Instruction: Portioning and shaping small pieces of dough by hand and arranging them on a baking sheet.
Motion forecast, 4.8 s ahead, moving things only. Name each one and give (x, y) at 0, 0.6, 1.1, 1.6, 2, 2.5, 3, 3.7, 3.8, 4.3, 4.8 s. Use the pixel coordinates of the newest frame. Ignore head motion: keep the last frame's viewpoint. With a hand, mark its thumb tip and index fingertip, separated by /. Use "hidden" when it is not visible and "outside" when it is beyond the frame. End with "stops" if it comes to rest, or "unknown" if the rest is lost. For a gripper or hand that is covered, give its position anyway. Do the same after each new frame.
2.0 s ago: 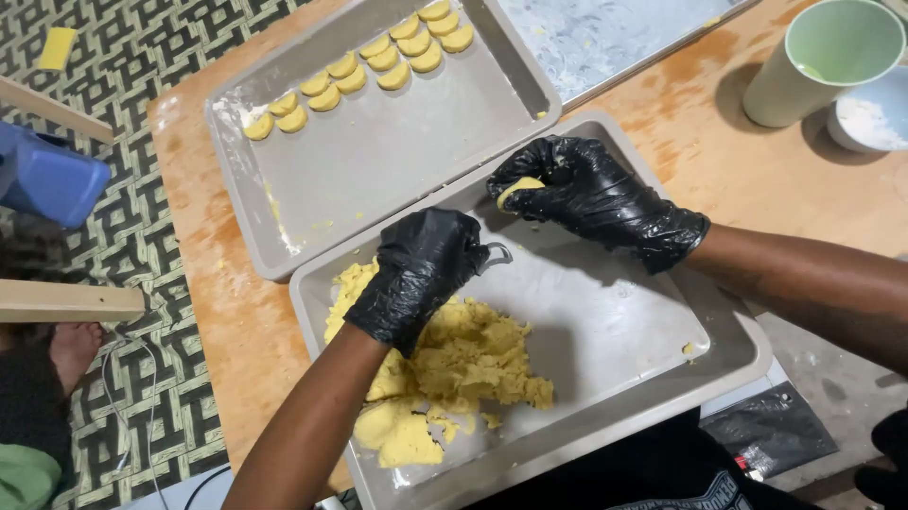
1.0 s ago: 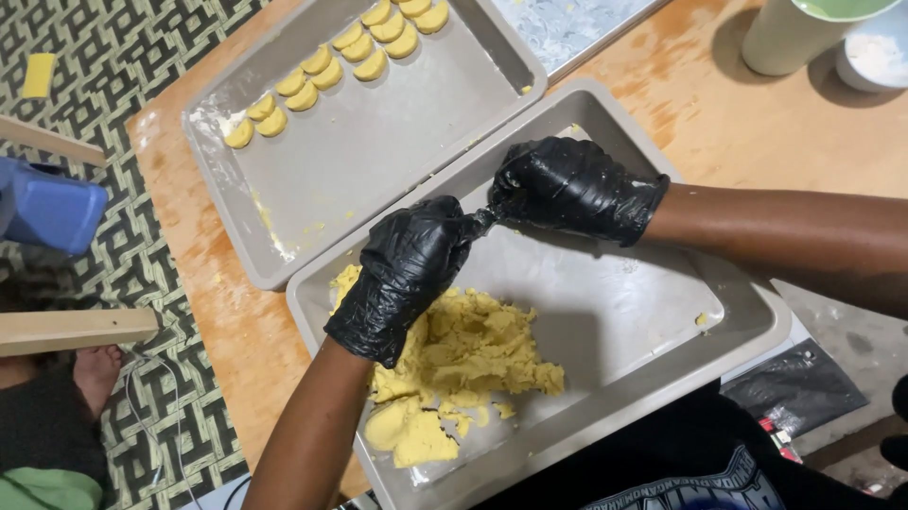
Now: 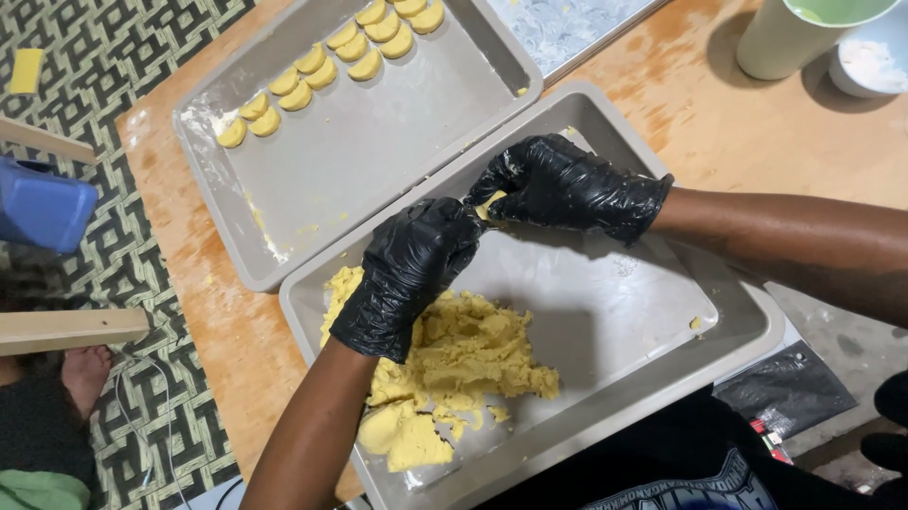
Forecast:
metal crescent cookie cutter: (482, 215) (488, 223) (486, 233) (487, 235) (487, 235) (482, 233) (478, 235) (484, 231) (487, 228) (496, 219) (487, 228)
small yellow dough piece: (490, 205) (494, 221) (490, 231) (491, 233) (494, 235) (484, 229) (482, 231) (490, 229) (492, 226) (502, 218) (485, 224)
left hand: (470, 242)/(470, 241) (462, 239)/(461, 241) (464, 238)/(467, 231) (468, 228)/(460, 219) (456, 222)/(459, 235) (448, 248)/(449, 248) (452, 249)/(448, 247) (485, 288)/(467, 275) (479, 287)/(474, 263) (480, 283)/(487, 243) (478, 283)/(480, 252)
right hand: (477, 213)/(474, 203) (466, 205)/(476, 183) (494, 210)/(478, 194) (470, 209)/(465, 194) (463, 220)/(458, 193) (504, 231)/(500, 207) (484, 208)/(481, 195) (470, 212)/(447, 194) (493, 216)/(469, 196) (509, 228)/(495, 188) (493, 219)/(474, 191)

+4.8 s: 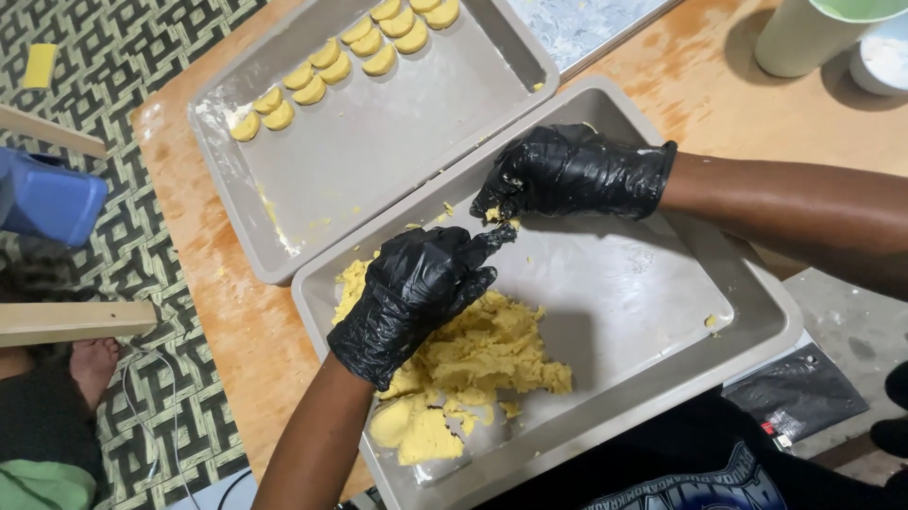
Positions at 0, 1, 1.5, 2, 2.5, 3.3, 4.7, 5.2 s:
metal crescent cookie cutter: (502, 221) (493, 237) (492, 231) (491, 226) (497, 226) (495, 226) (476, 234) (476, 234)
small yellow dough piece: (499, 217) (495, 234) (500, 236) (492, 223) (495, 222) (497, 223) (483, 232) (479, 236)
left hand: (493, 274)/(496, 244) (474, 268)/(476, 261) (482, 289)/(480, 263) (480, 279)/(480, 253) (486, 279)/(489, 243) (481, 273)/(482, 241) (470, 274)/(467, 264) (465, 278)/(465, 267)
right hand: (508, 212)/(490, 184) (498, 235)/(482, 204) (482, 237)/(474, 209) (495, 226)/(476, 195) (494, 228)/(487, 203) (503, 215)/(491, 204) (514, 305)/(477, 206) (492, 299)/(443, 208)

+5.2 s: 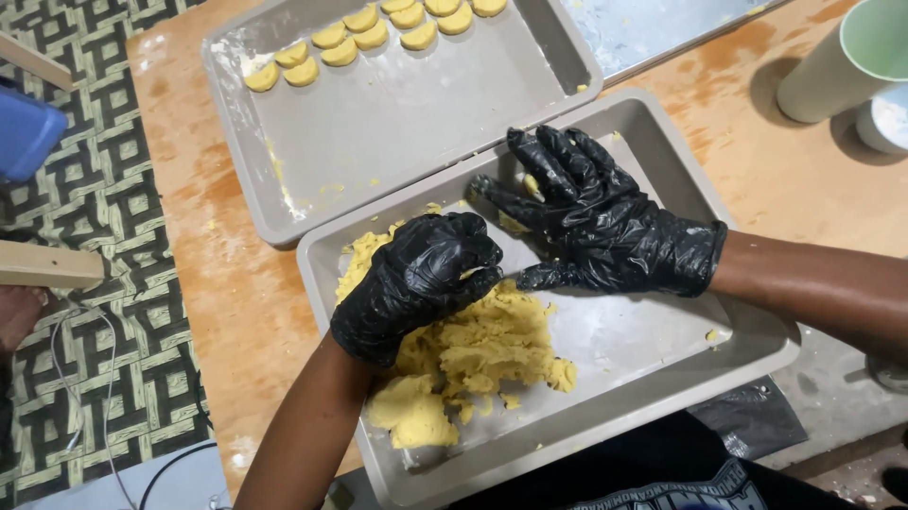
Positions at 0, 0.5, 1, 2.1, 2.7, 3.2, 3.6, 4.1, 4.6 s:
right hand: (512, 290)/(481, 189) (502, 251)/(484, 176) (520, 197)/(489, 189) (519, 285)/(487, 187) (524, 266)/(494, 163) (508, 298)/(469, 196) (515, 286)/(482, 187) (513, 290)/(478, 187) (524, 255)/(503, 161)

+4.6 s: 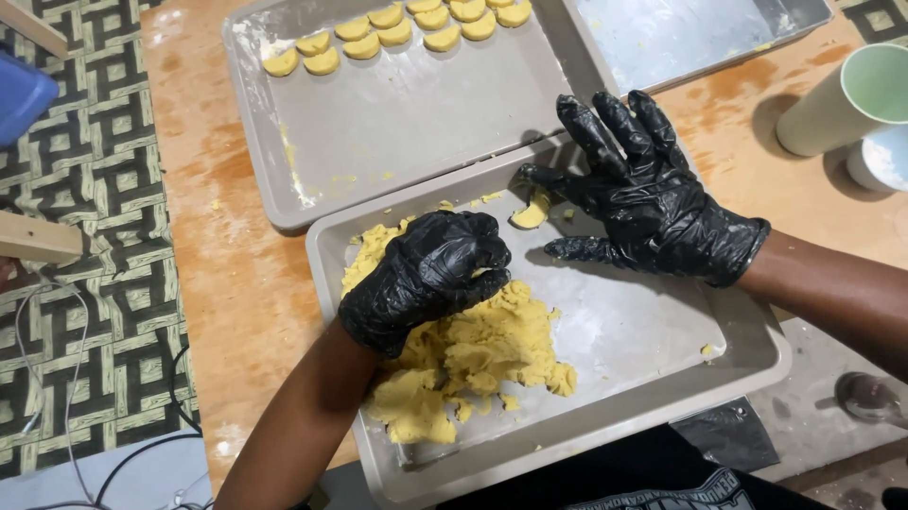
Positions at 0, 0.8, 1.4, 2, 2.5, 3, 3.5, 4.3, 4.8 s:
left hand: (507, 261)/(501, 259) (510, 264)/(511, 249) (508, 267)/(508, 251) (509, 277)/(508, 253) stops
right hand: (538, 258)/(529, 164) (523, 292)/(501, 201) (535, 285)/(511, 185) (552, 264)/(529, 166) (529, 244)/(508, 216) (539, 232)/(525, 212) (537, 240)/(527, 211) (580, 237)/(574, 206) (594, 228)/(584, 219)

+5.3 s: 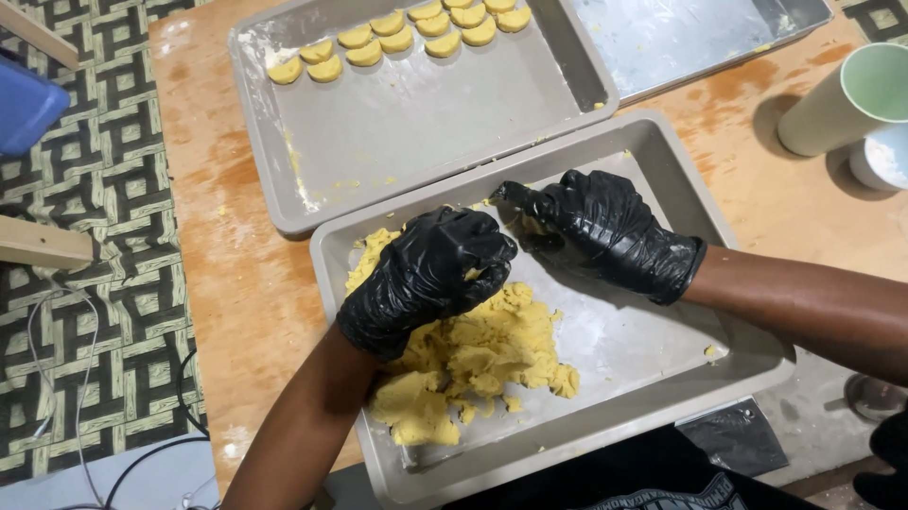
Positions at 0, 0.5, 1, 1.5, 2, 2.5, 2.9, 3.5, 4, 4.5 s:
metal crescent cookie cutter: (528, 225) (546, 234) (494, 190) (494, 195) (501, 205) (502, 204) (502, 204) (501, 222) (502, 220) (503, 207)
small yellow dough piece: (531, 224) (547, 238) (496, 187) (494, 192) (502, 200) (503, 201) (503, 202) (503, 225) (504, 223) (504, 207)
left hand: (508, 267)/(508, 256) (499, 239)/(509, 212) (518, 238)/(480, 146) (494, 228)/(479, 170) (504, 230)/(497, 169) (508, 220)/(508, 166) (516, 227)/(510, 170) (508, 217)/(508, 185) (509, 231)/(509, 183) (519, 217)/(497, 166)
right hand: (520, 233)/(505, 201) (575, 246)/(549, 223) (514, 171)/(487, 168) (493, 186)/(481, 143) (507, 184)/(498, 149) (566, 238)/(558, 216) (565, 242)/(557, 223) (527, 209)/(521, 190) (490, 187)/(487, 169) (516, 166)/(500, 176)

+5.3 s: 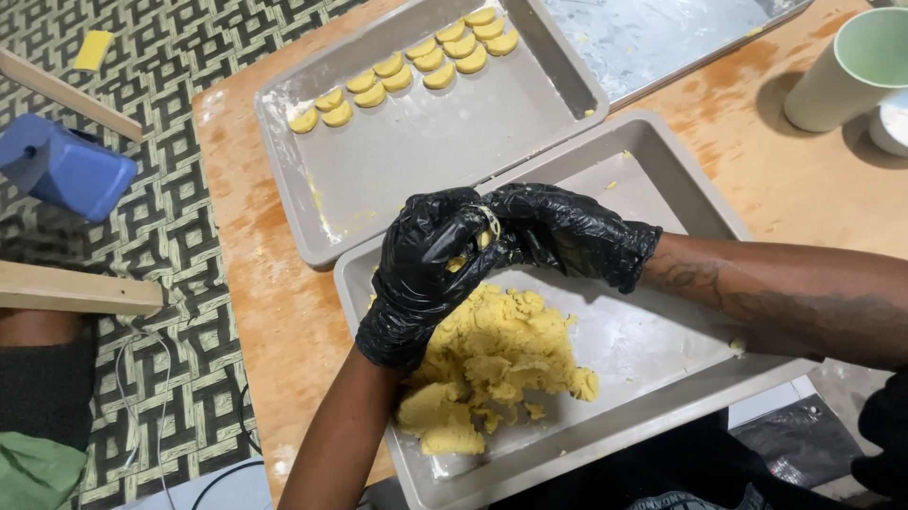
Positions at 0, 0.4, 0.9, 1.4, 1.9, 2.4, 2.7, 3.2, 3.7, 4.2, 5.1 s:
metal crescent cookie cutter: (488, 224) (481, 217) (491, 253) (501, 245) stops
small yellow dough piece: (487, 234) (496, 211) (439, 101) (413, 110) (391, 117) (391, 117) (385, 116) (386, 100) stops
left hand: (504, 229)/(472, 193) (500, 238)/(480, 209) (501, 260)/(491, 237) (505, 261)/(495, 234) (512, 268)/(504, 243) (509, 273)/(502, 243) (506, 272)/(495, 246) (506, 262)/(496, 240) (504, 260)/(495, 240) (505, 263)/(494, 244) (504, 262)/(498, 232)
right hand: (479, 201)/(476, 198) (485, 187)/(480, 179) (424, 94)/(418, 64) (373, 133)/(342, 106) (437, 173)/(419, 147) (390, 195)/(383, 155) (402, 186)/(396, 147) (408, 176)/(389, 117) (415, 179)/(393, 118) (414, 176)/(399, 135) (519, 156)/(476, 141)

